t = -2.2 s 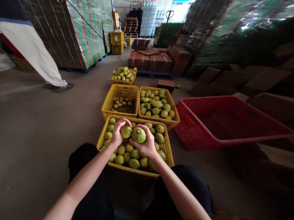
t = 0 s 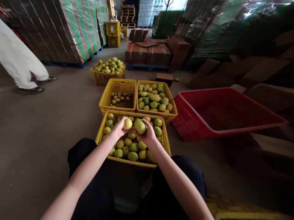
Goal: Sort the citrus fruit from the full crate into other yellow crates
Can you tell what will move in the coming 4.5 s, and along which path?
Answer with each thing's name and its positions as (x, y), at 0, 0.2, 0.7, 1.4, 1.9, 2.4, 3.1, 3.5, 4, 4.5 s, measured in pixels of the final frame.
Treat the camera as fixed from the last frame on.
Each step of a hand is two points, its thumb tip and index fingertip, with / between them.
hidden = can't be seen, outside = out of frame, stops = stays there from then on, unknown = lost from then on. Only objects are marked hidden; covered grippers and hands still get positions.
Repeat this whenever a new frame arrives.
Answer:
smooth yellow lemon: (128, 124) (125, 121) (124, 122) (124, 121) (122, 122) (124, 122) (124, 121) (125, 124) (125, 123) (125, 120)
left hand: (128, 116)/(129, 116) (127, 112)/(127, 114) (126, 113)/(126, 115) (124, 113)/(125, 113) (121, 117)/(123, 115) (122, 118)/(125, 116) (122, 115)/(128, 117) (123, 118)/(129, 120) (121, 119)/(131, 123) (127, 120)/(125, 115)
right hand: (141, 119)/(139, 120) (139, 119)/(137, 118) (135, 122)/(134, 118) (139, 118)/(135, 119) (142, 118)/(140, 119) (139, 120)/(136, 121) (140, 118)/(135, 121) (140, 118)/(134, 123) (138, 117)/(131, 123) (137, 119)/(137, 117)

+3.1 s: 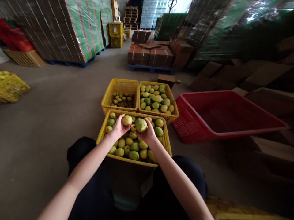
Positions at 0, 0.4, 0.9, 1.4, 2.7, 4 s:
left hand: (125, 115)/(131, 117) (126, 117)/(132, 119) (124, 118)/(133, 123) (130, 119)/(128, 114) (123, 115)/(126, 117) (123, 111)/(127, 112)
right hand: (143, 117)/(137, 121) (142, 118)/(136, 122) (141, 117)/(134, 122) (140, 118)/(139, 116) (138, 120)/(136, 121) (150, 115)/(145, 118)

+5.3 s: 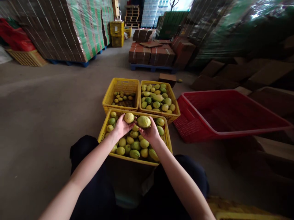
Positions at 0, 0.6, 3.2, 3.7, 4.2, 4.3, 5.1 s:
smooth yellow lemon: (129, 118) (125, 122) (110, 129) hidden hidden hidden hidden
large green lemon: (144, 122) (147, 127) hidden hidden (158, 88) (156, 95) hidden
left hand: (125, 114)/(133, 114) (125, 113)/(126, 115) (113, 133)/(114, 131) (115, 130)/(115, 126) (116, 125)/(116, 123) (117, 125)/(116, 123) (118, 137)/(117, 134)
right hand: (146, 116)/(140, 118) (151, 113)/(144, 121) unknown

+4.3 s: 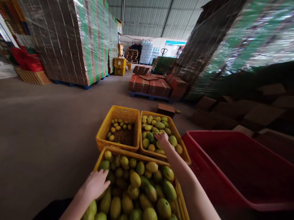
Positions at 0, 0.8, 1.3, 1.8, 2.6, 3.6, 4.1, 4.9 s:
smooth yellow lemon: hidden hidden (85, 211) (106, 202) (135, 196) (150, 197) (156, 219) outside
knobbly yellow-green lemon: hidden hidden hidden hidden hidden (110, 179) (113, 195) (114, 192)
left hand: (107, 181)/(107, 172) (107, 204)/(106, 194) outside/(85, 207) (108, 208)/(104, 196) (115, 202)/(114, 191) (106, 168)/(115, 161) (108, 181)/(114, 171) (112, 177)/(120, 170)
right hand: (161, 130)/(157, 129) (145, 207)/(143, 206) outside outside/(118, 199) (131, 204)/(136, 189) (151, 183)/(146, 190) (155, 210)/(148, 212) (147, 216)/(150, 216)

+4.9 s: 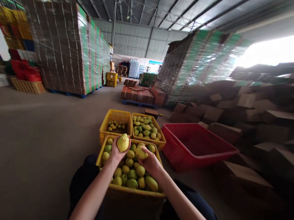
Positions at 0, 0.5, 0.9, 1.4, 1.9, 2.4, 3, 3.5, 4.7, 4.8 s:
smooth yellow lemon: (142, 152) (146, 151) (139, 149) (138, 149) (139, 150) (141, 148) (139, 149) (139, 150) (134, 155) (135, 155)
knobbly yellow-green lemon: (123, 143) (120, 145) (124, 147) (122, 146) (124, 147) (125, 146) (123, 146) (124, 147) (121, 151) (121, 151)
left hand: (121, 136)/(125, 133) (116, 139)/(120, 137) (122, 141)/(125, 139) (120, 138)/(124, 139) (123, 139)/(125, 138) (123, 139)/(127, 138) (122, 139)/(124, 135) (123, 140)/(126, 137) (119, 144)/(122, 142) (119, 144)/(122, 142)
right hand: (139, 147)/(141, 149) (144, 143)/(143, 147) (137, 144)/(138, 146) (137, 145)/(136, 146) (134, 147)/(135, 145) (140, 144)/(140, 144) (139, 144)/(137, 144) (137, 145)/(136, 145) (134, 149)/(132, 150) (134, 149)/(132, 150)

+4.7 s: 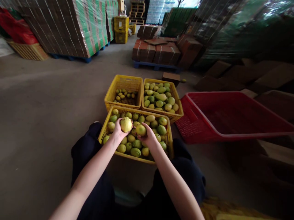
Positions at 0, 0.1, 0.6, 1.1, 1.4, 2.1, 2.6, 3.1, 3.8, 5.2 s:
smooth yellow lemon: (141, 130) (141, 129) (142, 130) (139, 128) (134, 126) (121, 120) (125, 127) (125, 125) stops
knobbly yellow-green lemon: (126, 125) (126, 124) (124, 124) (119, 126) (128, 129) (146, 125) (140, 131) (138, 129) (141, 129) (142, 129)
left hand: (124, 118)/(127, 115) (124, 117)/(127, 115) (121, 117)/(126, 114) (116, 119)/(123, 115) (124, 119)/(130, 114) (116, 107)/(123, 115) (121, 116)/(131, 126) (123, 114)/(128, 118) (122, 120)/(126, 119) (124, 116)/(127, 115)
right hand: (141, 123)/(138, 124) (142, 123)/(138, 124) (143, 122)/(138, 123) (139, 122)/(138, 122) (122, 134)/(129, 120) (136, 127)/(147, 118) (133, 132)/(141, 122) (131, 131)/(137, 121) (142, 123)/(141, 125) (144, 119)/(142, 121)

